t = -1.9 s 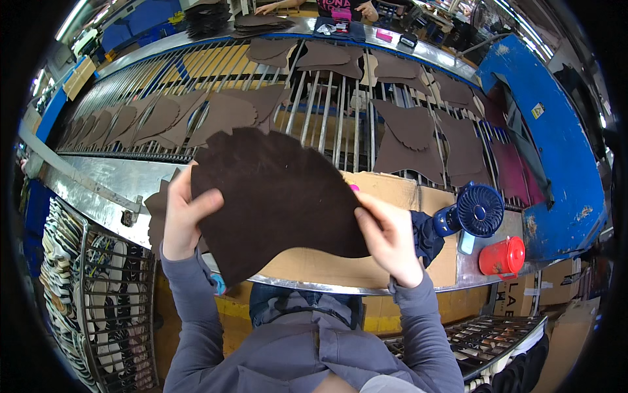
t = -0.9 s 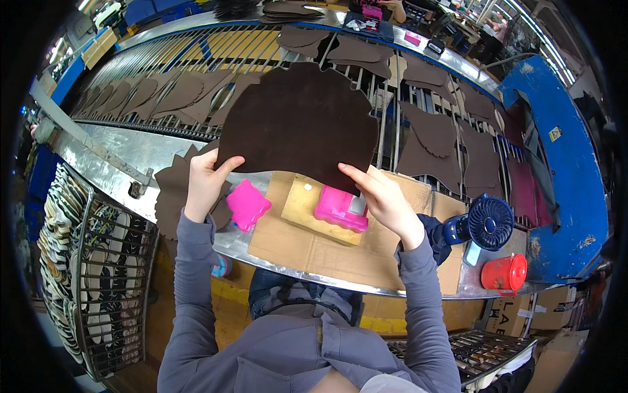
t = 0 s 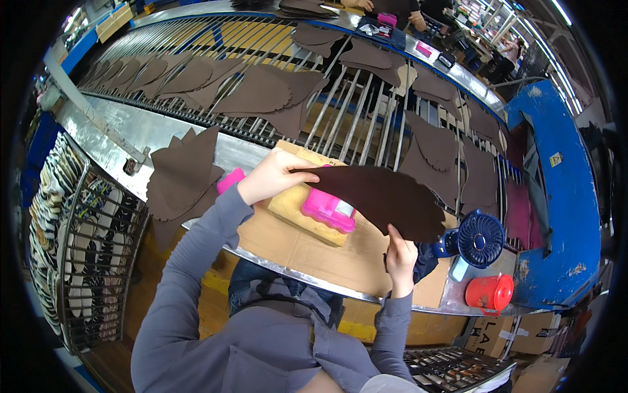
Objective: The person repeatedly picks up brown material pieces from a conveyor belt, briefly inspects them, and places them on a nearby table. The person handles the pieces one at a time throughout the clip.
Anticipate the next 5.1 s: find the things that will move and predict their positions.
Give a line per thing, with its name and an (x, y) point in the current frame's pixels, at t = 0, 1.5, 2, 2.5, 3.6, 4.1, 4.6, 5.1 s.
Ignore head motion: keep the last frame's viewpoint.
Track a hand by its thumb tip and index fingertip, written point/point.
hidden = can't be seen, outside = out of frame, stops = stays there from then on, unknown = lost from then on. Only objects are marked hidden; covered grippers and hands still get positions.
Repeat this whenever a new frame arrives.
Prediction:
brown leather piece: (385, 199) (430, 153) (431, 160) (441, 162) stops
stack of brown leather pieces: (270, 95) (270, 95) (270, 95) (270, 95) (291, 102) (305, 106) (257, 87) (190, 171)
left hand: (311, 180)/(315, 172) (125, 197)/(125, 191) (135, 179)/(135, 172) (148, 174)/(149, 169) (274, 103)/(256, 92) (289, 107)/(276, 99) (247, 96)/(243, 93) (203, 190)/(212, 191)
right hand: (395, 241)/(388, 226) (435, 173)/(450, 166) (434, 176)/(449, 174) (440, 171)/(455, 172) (393, 216)/(394, 196) (390, 215)/(392, 196) (384, 220)/(388, 200) (370, 230)/(375, 209)

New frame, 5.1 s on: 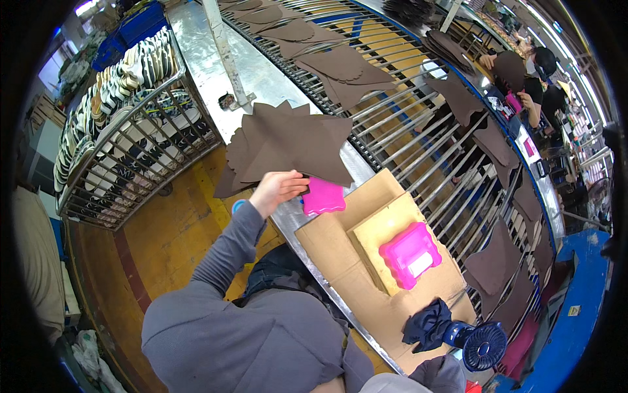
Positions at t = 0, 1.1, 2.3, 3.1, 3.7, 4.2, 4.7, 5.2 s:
stack of brown leather pieces: (290, 145) (312, 141) stops
brown leather piece: hidden (468, 174) (440, 268) (479, 288) (489, 206) (477, 221) (483, 228) (483, 228)
brown leather piece: hidden (311, 153) (311, 153) hidden hidden hidden hidden (280, 141)
left hand: (293, 169)/(299, 175) (388, 160)/(398, 148) (404, 214)/(416, 211) (477, 263)/(494, 260) (470, 199)/(472, 199) (463, 211)/(462, 216) (425, 136)/(427, 137) (274, 171)/(256, 147)
right hand: (428, 300)/(444, 287) (455, 267)/(459, 253) (428, 301)/(429, 291) (495, 351)/(504, 337) (450, 354)/(460, 346) (441, 362)/(450, 355) (434, 357)/(443, 348) (446, 319)/(451, 309)

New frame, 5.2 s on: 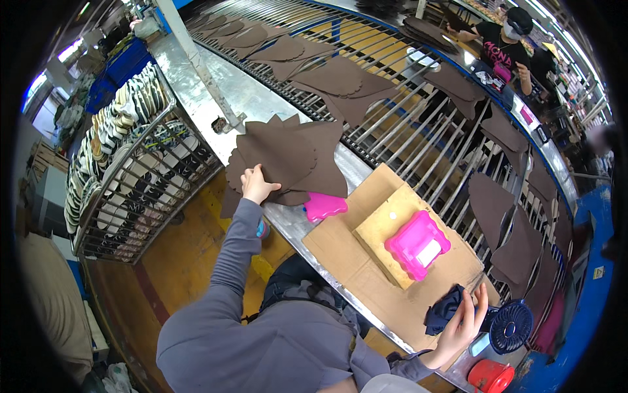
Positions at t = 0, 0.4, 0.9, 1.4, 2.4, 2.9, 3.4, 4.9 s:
brown leather piece: (278, 154) (277, 161) (271, 105) (481, 167) (464, 260) (494, 316) (495, 218) (495, 226)
brown leather piece: hidden hidden (304, 147) (304, 147) (304, 147) (304, 147) (304, 147) (324, 130)
left hand: (276, 184)/(256, 163) (258, 169)/(243, 155) (249, 133)/(238, 121) (351, 158)/(354, 133) (400, 214)/(404, 206) (459, 264)/(468, 270) (455, 209)/(461, 205) (286, 107)/(283, 96)
right hand: (464, 306)/(468, 295) (444, 316)/(445, 306) (402, 296)/(401, 279) (467, 254)/(473, 239) (445, 292)/(449, 286) (505, 349)/(510, 342) (502, 255)/(500, 246) (443, 265)/(448, 247)

